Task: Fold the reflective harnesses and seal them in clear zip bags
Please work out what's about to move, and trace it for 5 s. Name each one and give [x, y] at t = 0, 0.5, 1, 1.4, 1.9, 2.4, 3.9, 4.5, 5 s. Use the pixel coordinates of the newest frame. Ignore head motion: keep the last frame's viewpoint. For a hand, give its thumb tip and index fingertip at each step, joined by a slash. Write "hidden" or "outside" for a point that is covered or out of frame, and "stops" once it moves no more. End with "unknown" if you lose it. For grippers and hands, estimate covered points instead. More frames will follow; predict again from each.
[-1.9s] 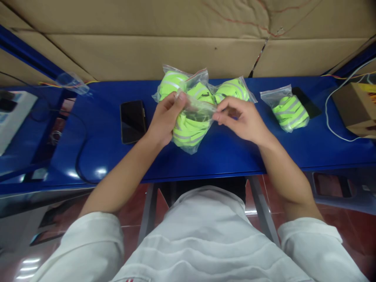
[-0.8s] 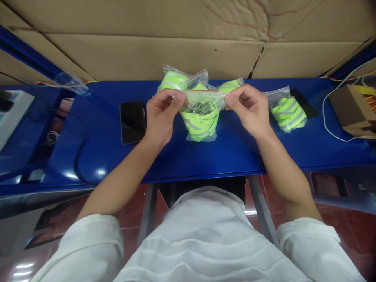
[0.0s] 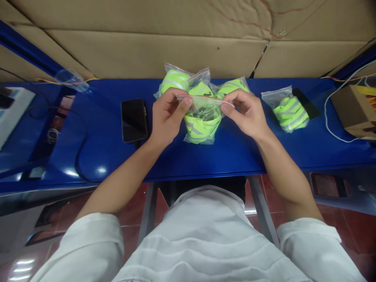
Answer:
clear zip bag with folded neon reflective harness: [203, 120] [201, 123] [203, 126] [204, 129] [207, 132] [207, 128] [206, 123] [205, 114] [206, 112]
left hand: [188, 99]/[188, 100] [194, 102]/[193, 105] [197, 111]/[195, 109] [202, 117]/[199, 114] [208, 123]/[203, 120] [201, 114]/[208, 113] [197, 107]/[209, 105] [205, 122]/[194, 77] [211, 117]/[199, 93]
right hand: [222, 109]/[224, 108] [217, 114]/[220, 113] [214, 117]/[218, 117] [212, 122]/[214, 120] [207, 128]/[211, 124] [212, 119]/[215, 115] [219, 106]/[222, 109] [228, 96]/[229, 105] [232, 91]/[235, 104]

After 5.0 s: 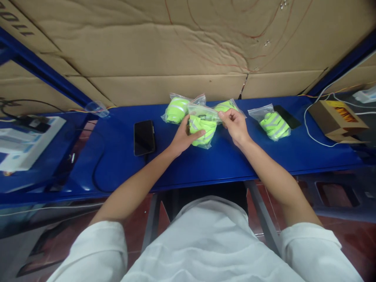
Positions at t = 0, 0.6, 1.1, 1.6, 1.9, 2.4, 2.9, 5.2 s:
clear zip bag with folded neon reflective harness: [202, 128] [200, 125] [202, 127] [202, 128] [201, 129] [259, 92] [245, 96] [245, 96]
left hand: [206, 131]/[197, 114] [193, 124]/[197, 111] [197, 124]/[199, 112] [198, 124]/[198, 112] [197, 124]/[198, 113] [203, 131]/[204, 118] [200, 129]/[201, 122] [186, 106]/[182, 100]
right hand: [220, 112]/[225, 120] [204, 136]/[195, 124] [200, 133]/[197, 123] [200, 133]/[197, 123] [200, 133]/[197, 124] [269, 88]/[256, 88] [237, 102]/[230, 104] [267, 227]/[234, 195]

